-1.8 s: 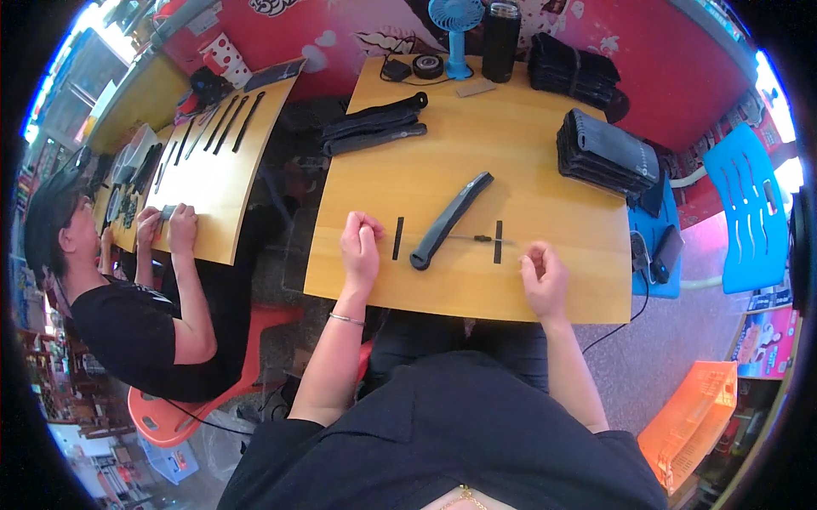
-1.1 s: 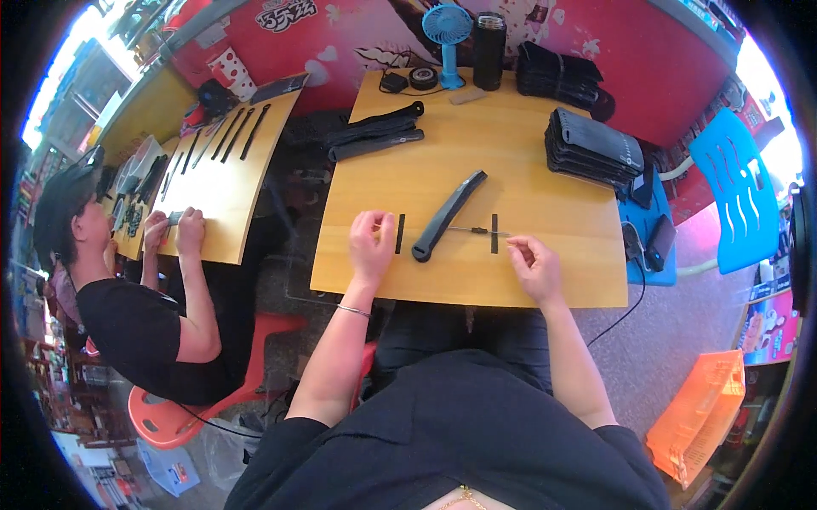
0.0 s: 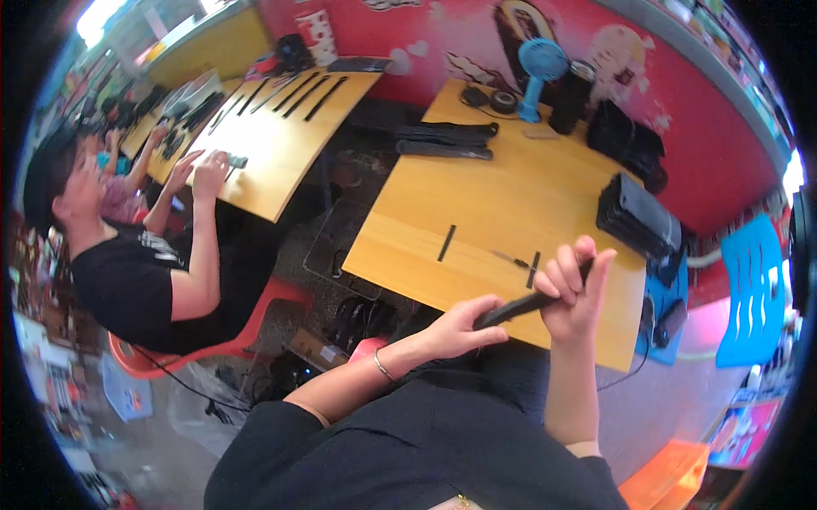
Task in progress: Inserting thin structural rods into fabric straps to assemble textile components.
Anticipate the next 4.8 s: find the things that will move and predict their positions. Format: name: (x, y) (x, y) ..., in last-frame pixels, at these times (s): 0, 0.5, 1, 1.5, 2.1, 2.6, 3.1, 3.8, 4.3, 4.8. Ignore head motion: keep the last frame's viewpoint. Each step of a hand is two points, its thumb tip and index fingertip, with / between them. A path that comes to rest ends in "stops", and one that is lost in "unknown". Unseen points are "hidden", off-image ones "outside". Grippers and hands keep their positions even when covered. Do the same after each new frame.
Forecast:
stack of black fabric straps: (530, 302) (517, 299) (531, 302) (532, 303) (533, 334) (546, 286) (526, 273) (522, 273) (519, 273) (526, 277)
left hand: (508, 332)/(508, 310) (517, 307)/(515, 298) (526, 311)/(518, 304) (525, 304)/(516, 300) (513, 329)/(510, 326) (521, 295)/(512, 285) (497, 282)/(489, 271) (486, 280)/(479, 267) (477, 279)/(475, 273) (481, 289)/(485, 291)
right hand: (612, 247)/(585, 241) (550, 311)/(539, 304) (601, 292)/(576, 296) (609, 290)/(580, 303) (623, 276)/(598, 301) (633, 253)/(612, 231) (610, 235)/(585, 219) (594, 251)/(567, 236) (575, 259)/(575, 234) (575, 260)/(575, 232)

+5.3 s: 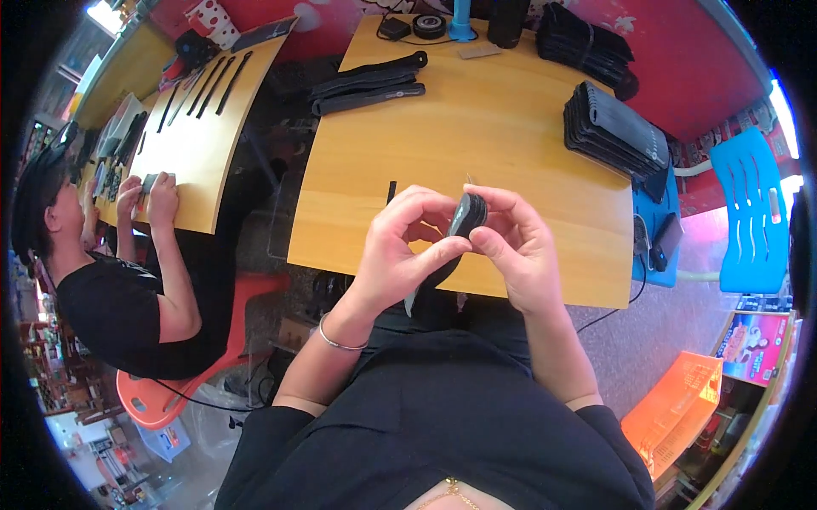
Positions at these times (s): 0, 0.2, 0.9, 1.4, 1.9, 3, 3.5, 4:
stack of black fabric straps: (453, 242) (449, 245) (437, 248) (376, 206) (399, 188) (390, 167) (395, 171) (384, 164)
thin metal rod tool: (471, 182) (471, 182) (471, 182) (471, 182) (471, 182) (471, 182) (471, 182) (480, 207)
left hand: (468, 238)/(462, 206) (462, 227)/(462, 203) (447, 221)/(446, 200) (327, 159)/(329, 157) (425, 215)/(429, 177) (442, 220)/(414, 166) (440, 220)/(421, 170) (429, 204)/(414, 168)
right hand: (476, 229)/(474, 188) (472, 221)/(470, 181) (469, 213)/(461, 186) (445, 280)/(437, 232) (469, 233)/(443, 224) (459, 235)/(462, 224) (460, 233)/(459, 225) (471, 205)/(475, 196)

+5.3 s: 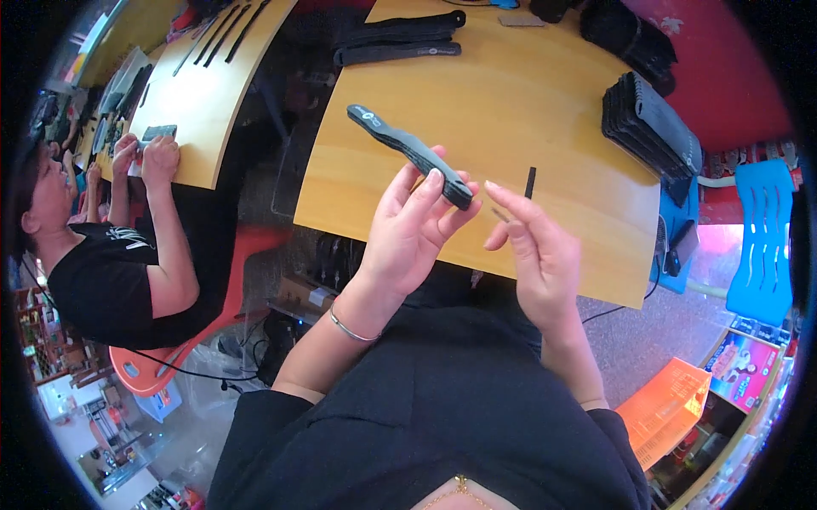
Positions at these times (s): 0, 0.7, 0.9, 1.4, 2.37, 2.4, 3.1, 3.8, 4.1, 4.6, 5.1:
stack of black fabric straps: (414, 152) (434, 152) (427, 164) (435, 162) (419, 116) (418, 116) (404, 108) (397, 105) (406, 96) (413, 88) (430, 89)
thin metal rod tool: (502, 215) (778, 258) (784, 236) (793, 192) (513, 180) (511, 180) (503, 172) (491, 176) (488, 170) (487, 165) (487, 160)
left hand: (433, 172)/(443, 149) (460, 187)/(459, 158) (459, 204)/(460, 171) (467, 203)/(467, 170) (461, 149)/(456, 120) (461, 149)/(455, 120) (468, 149)/(447, 111) (468, 154)/(440, 107) (477, 160)/(452, 110) (477, 155)/(458, 109) (465, 163)/(464, 128)
right hand: (510, 218)/(495, 189) (786, 326)/(761, 97) unknown

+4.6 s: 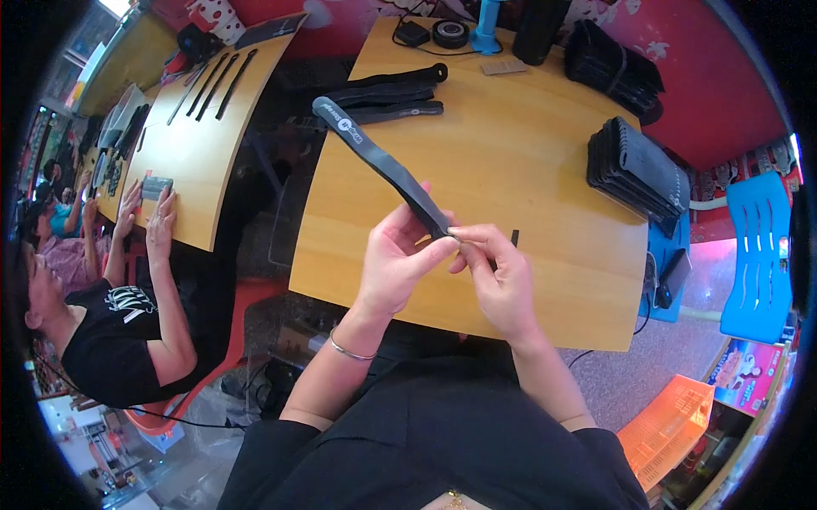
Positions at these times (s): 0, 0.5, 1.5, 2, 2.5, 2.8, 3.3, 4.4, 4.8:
stack of black fabric straps: (389, 168) (406, 168) (443, 234) (390, 305) (352, 229) (367, 205) (371, 206) (397, 203) (381, 201)
thin metal rod tool: (463, 244) (462, 240) (467, 303) hidden hidden hidden hidden (470, 272) (467, 270)
black strap with white logo: hidden hidden hidden (535, 166) (514, 143) (516, 172) (530, 142) (565, 146) (565, 146)
left hand: (452, 237)/(435, 186) (441, 245)/(441, 204) (428, 278)/(451, 272) (353, 339)/(371, 344) (354, 282)/(381, 262) (379, 258)/(401, 234) (383, 256)/(402, 233) (430, 240)/(427, 206) (436, 245)/(419, 206)
right hand: (469, 244)/(457, 233) (472, 239)/(466, 217) (446, 290)/(438, 269) (606, 106)/(589, 110) (552, 170)/(544, 150) (535, 224)/(537, 196) (537, 189)/(543, 173) (480, 275)/(468, 247) (480, 275)/(471, 249)

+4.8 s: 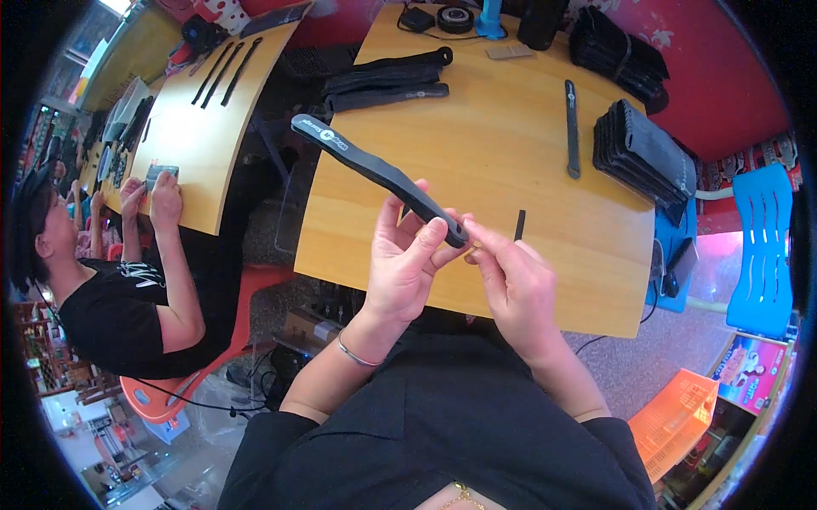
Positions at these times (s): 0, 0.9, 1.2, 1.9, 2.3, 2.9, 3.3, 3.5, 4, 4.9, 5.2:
stack of black fabric straps: (387, 176) (390, 167) (380, 175) (477, 194) (462, 189) (440, 240) (351, 220) (363, 183) (374, 174) (382, 172) (383, 172)
thin metal rod tool: (474, 246) (462, 245) (479, 232) (526, 196) hidden hidden hidden hidden hidden hidden hidden
black strap with white logo: hidden hidden hidden (478, 218) (458, 205) (538, 183) (614, 71) (530, 128) (523, 138) (538, 121) (538, 121)
left hand: (442, 221)/(425, 182) (452, 238)/(432, 183) (456, 234)/(416, 173) (442, 265)/(460, 246) (443, 262)/(463, 235) (391, 272)/(411, 281) (327, 262)/(355, 265) (347, 238)/(380, 228) (385, 232)/(402, 204) (396, 230)/(412, 202) (400, 233)/(415, 204)
right hand: (487, 252)/(477, 225) (474, 247)/(464, 228) (465, 241)/(457, 226) (524, 201)/(514, 183) (483, 270)/(469, 247) (583, 155)/(579, 155) (675, 86)/(676, 69) (556, 162)/(543, 140) (521, 181)/(531, 154) (559, 158)/(577, 142) (564, 156)/(581, 142)

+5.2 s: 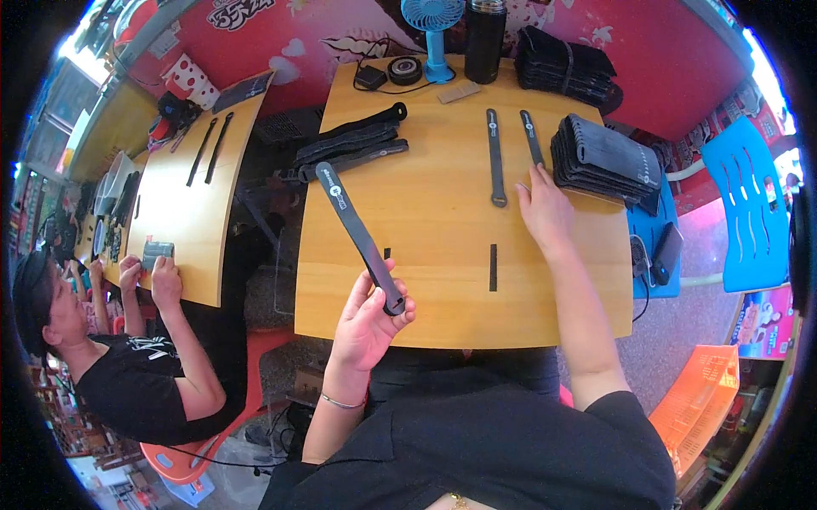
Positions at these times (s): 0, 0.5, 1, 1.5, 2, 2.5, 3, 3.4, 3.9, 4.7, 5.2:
stack of black fabric straps: (359, 236) (364, 236) (371, 235) (367, 227) (378, 140) (364, 137) (352, 169) (346, 189) (327, 211) (352, 199) (366, 172)
thin metal rod tool: hidden hidden hidden (512, 207) (489, 167) (438, 163) (435, 208) (439, 236) (441, 258) (425, 258) hidden
black strap with white logo: (495, 157) (501, 152) (516, 151) stops
left hand: (382, 288)/(392, 259) (384, 287)/(394, 259) (389, 286)/(401, 260) (386, 273)/(396, 249) (399, 187)/(407, 161) (393, 161)/(393, 140) (389, 191)/(390, 169) (390, 217)/(386, 188) (405, 242)/(379, 209) (395, 235)/(383, 220) (415, 238)/(396, 225)
right hand: (525, 184)/(540, 166) (505, 190)/(511, 173) (520, 190)/(527, 171) (504, 207)/(506, 194) (475, 171)/(463, 162) (456, 175)/(432, 144) (451, 218)/(425, 179) (456, 246)/(430, 204) (458, 265)/(431, 227) (439, 263)/(417, 239) (438, 254)/(421, 236)

